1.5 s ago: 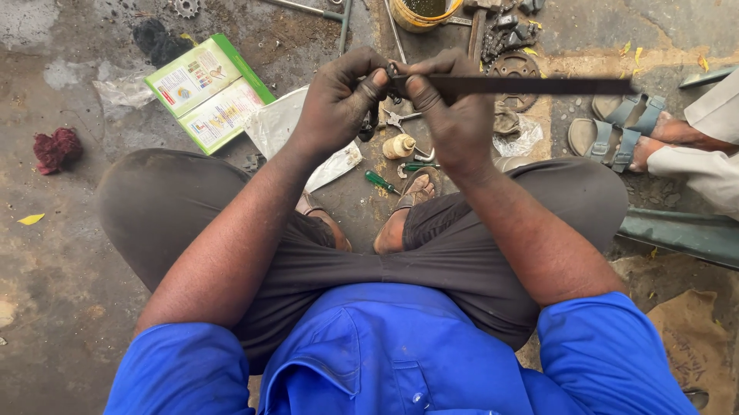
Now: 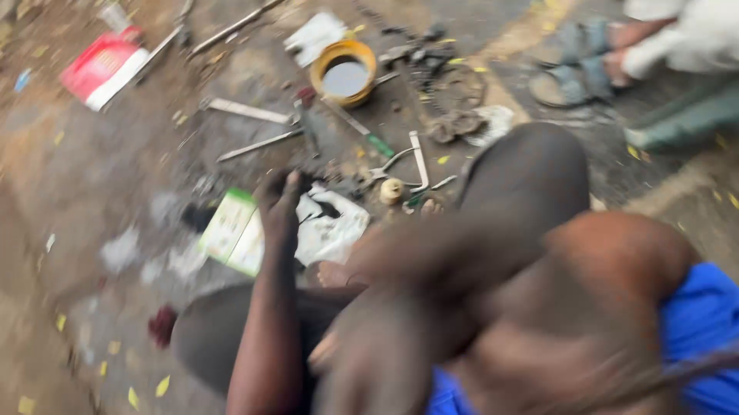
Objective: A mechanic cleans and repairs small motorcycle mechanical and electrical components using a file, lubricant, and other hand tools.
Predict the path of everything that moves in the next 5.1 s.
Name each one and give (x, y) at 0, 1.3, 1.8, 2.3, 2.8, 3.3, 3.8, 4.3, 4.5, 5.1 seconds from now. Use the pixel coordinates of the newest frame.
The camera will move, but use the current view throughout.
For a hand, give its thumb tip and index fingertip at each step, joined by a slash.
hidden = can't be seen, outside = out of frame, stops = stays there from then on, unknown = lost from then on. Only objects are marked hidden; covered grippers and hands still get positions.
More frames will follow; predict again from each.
long flat dark metal blade: hidden (448, 179) (422, 177) (441, 160) (439, 158) (438, 150) (434, 142) (434, 153) (436, 148) (438, 145)
switch assembly with wiring harness: (303, 184) (350, 197) (353, 199) stops
left hand: (295, 183)/(301, 183) (344, 200)/(351, 202) (351, 206)/(350, 204) (351, 206)/(351, 204) (351, 205)/(353, 204) (351, 204)/(354, 203) (348, 204)/(355, 198) (351, 204)/(351, 200) stops

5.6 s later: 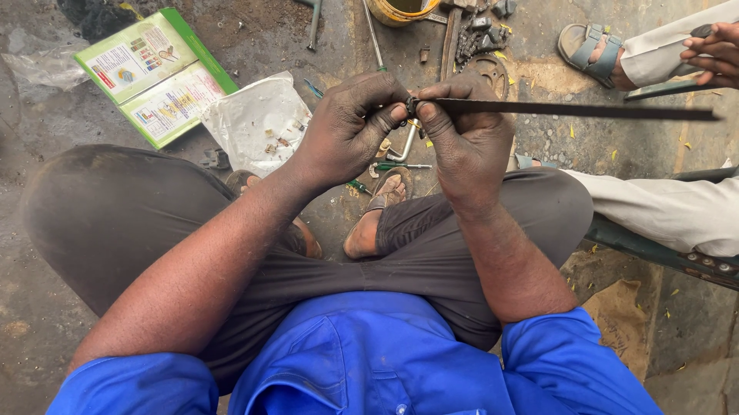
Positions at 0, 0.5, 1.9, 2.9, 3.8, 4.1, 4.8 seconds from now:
long flat dark metal blade: (566, 110) (566, 113) (563, 52) (455, 59) (506, 53) (523, 50) (452, 53)
switch assembly with wiring harness: (412, 108) (409, 108) (403, 100) (367, 84) (397, 79) (408, 66) (395, 76)
left hand: (407, 110)/(401, 108) (406, 113)/(398, 110) (395, 96)/(401, 108) (344, 32)/(364, 56) (368, 56)/(379, 67) (376, 62)/(382, 72) (396, 90)/(406, 51)
right hand: (419, 109)/(426, 96) (417, 107)/(424, 96) (458, 99)/(453, 79) (429, 79)/(428, 71) (449, 77)/(466, 41) (469, 68)/(488, 43) (401, 105)/(416, 81)

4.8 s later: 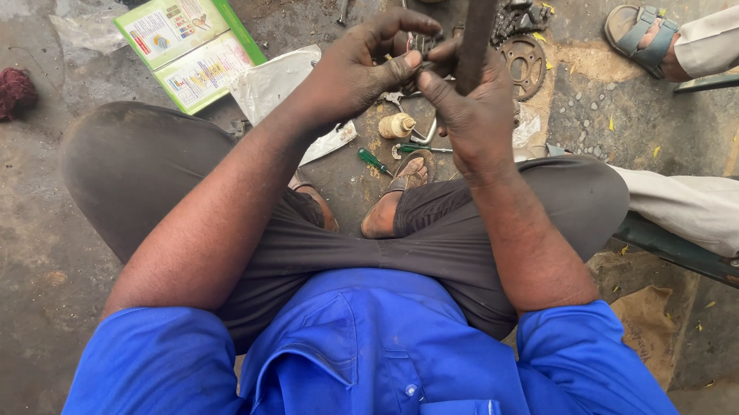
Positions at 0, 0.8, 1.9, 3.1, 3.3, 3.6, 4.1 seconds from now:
long flat dark metal blade: (479, 23) (422, 22) (429, 27) (426, 26) (433, 25) (423, 25) (416, 25)
switch assembly with wiring harness: (418, 48) (410, 70) (409, 67) (407, 67) (408, 62) (405, 57) (399, 62)
left hand: (419, 63)/(431, 23) (414, 54)/(420, 36) (413, 53)/(421, 30) (416, 56)/(415, 28) (409, 52)/(408, 26) (412, 53)/(402, 34) (405, 50)/(395, 34)
right hand: (423, 78)/(439, 53) (441, 69)/(448, 26) (439, 72)/(450, 25) (437, 79)/(454, 36) (441, 81)/(463, 32) (435, 79)/(449, 32) (432, 81)/(444, 28)

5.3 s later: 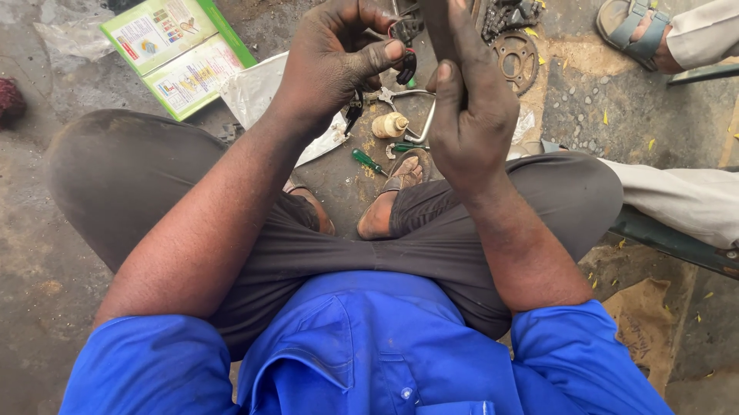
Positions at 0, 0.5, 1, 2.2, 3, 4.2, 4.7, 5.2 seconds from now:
long flat dark metal blade: (436, 17) (407, 24) (486, 24) (482, 23) (521, 17) hidden (574, 34) (565, 88)
switch assembly with wiring harness: (403, 52) (404, 58) (406, 63) (401, 73) (416, 52) (427, 95) (427, 107) (426, 109)
left hand: (400, 53)/(392, 35) (403, 55)/(397, 46) (400, 43)/(404, 39) (397, 29)/(412, 49) (381, 47)/(432, 35) (425, 87)/(424, 68) (430, 103)/(427, 87) (428, 102)/(428, 75)
right hand: (442, 66)/(455, 20) (433, 69)/(442, 23) (447, 71)/(467, 35) (448, 55)/(456, 37) (496, 25)/(499, 18) (582, 28)/(565, 34) (506, 57)/(503, 31) (441, 78)/(462, 65)

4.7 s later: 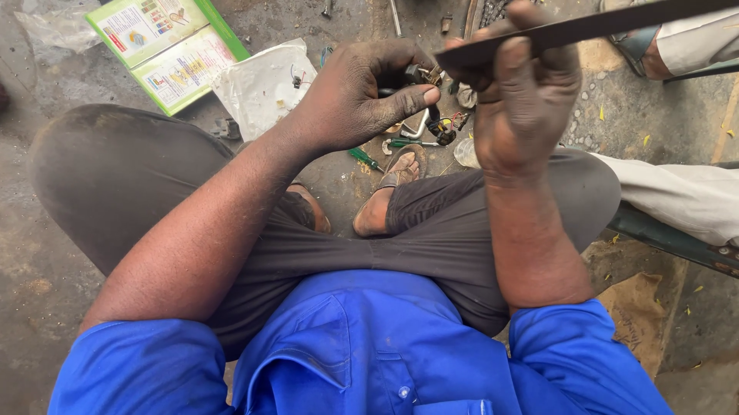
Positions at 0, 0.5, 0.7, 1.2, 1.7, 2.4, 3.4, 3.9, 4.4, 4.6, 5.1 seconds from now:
long flat dark metal blade: (589, 28) (577, 85) (584, 87) (570, 85) (565, 83) (565, 75) (558, 66) (551, 63) (575, 60) (564, 63) (568, 67)
left hand: (435, 97)/(432, 80) (433, 96)/(433, 68) (435, 97)/(435, 73) (429, 92)/(430, 64) (428, 92)/(431, 59) (426, 90)/(425, 68) (422, 91)/(419, 67) (425, 92)/(420, 73) (422, 94)/(419, 76) (422, 89)/(427, 59) (424, 94)/(428, 71)
right hand: (516, 50)/(514, 22) (448, 71)/(471, 58) (464, 67)/(493, 52) (462, 68)/(489, 55) (463, 62)/(491, 48) (460, 63)/(484, 51) (459, 59)/(480, 49) (453, 62)/(474, 49) (455, 63)/(479, 61) (463, 59)/(483, 47) (469, 60)/(485, 46)

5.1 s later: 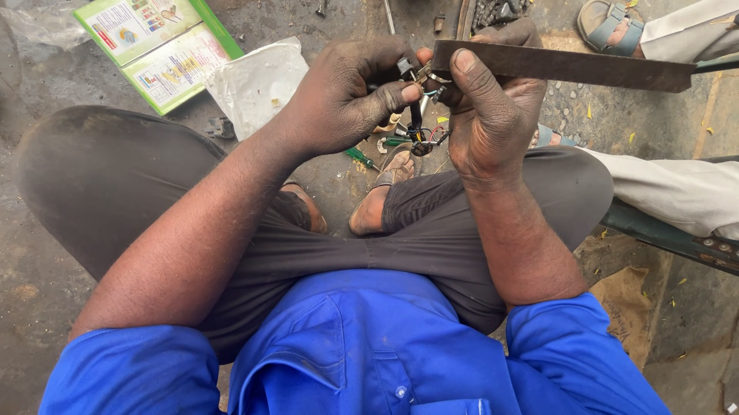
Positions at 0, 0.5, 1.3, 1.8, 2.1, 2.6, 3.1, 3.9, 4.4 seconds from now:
long flat dark metal blade: (562, 66) (561, 59) (559, 49) (565, 52) (562, 52) (564, 53) (555, 51) (577, 47) (577, 43)
switch assembly with wiring harness: (416, 104) (416, 104) (412, 113) stops
left hand: (418, 92)/(422, 70) (418, 94)/(417, 78) (418, 100)/(409, 87) (415, 103)/(405, 99) (415, 105)/(403, 99) (414, 106)/(405, 97) (413, 105)/(404, 97) (411, 100)/(408, 86) (407, 102)/(409, 92)
right hand: (464, 59)/(480, 44) (458, 56)/(477, 45) (450, 65)/(472, 52) (444, 72)/(465, 66) (443, 77)/(464, 72) (445, 70)/(467, 64) (440, 72)/(462, 67) (455, 63)/(475, 52) (448, 69)/(470, 54)

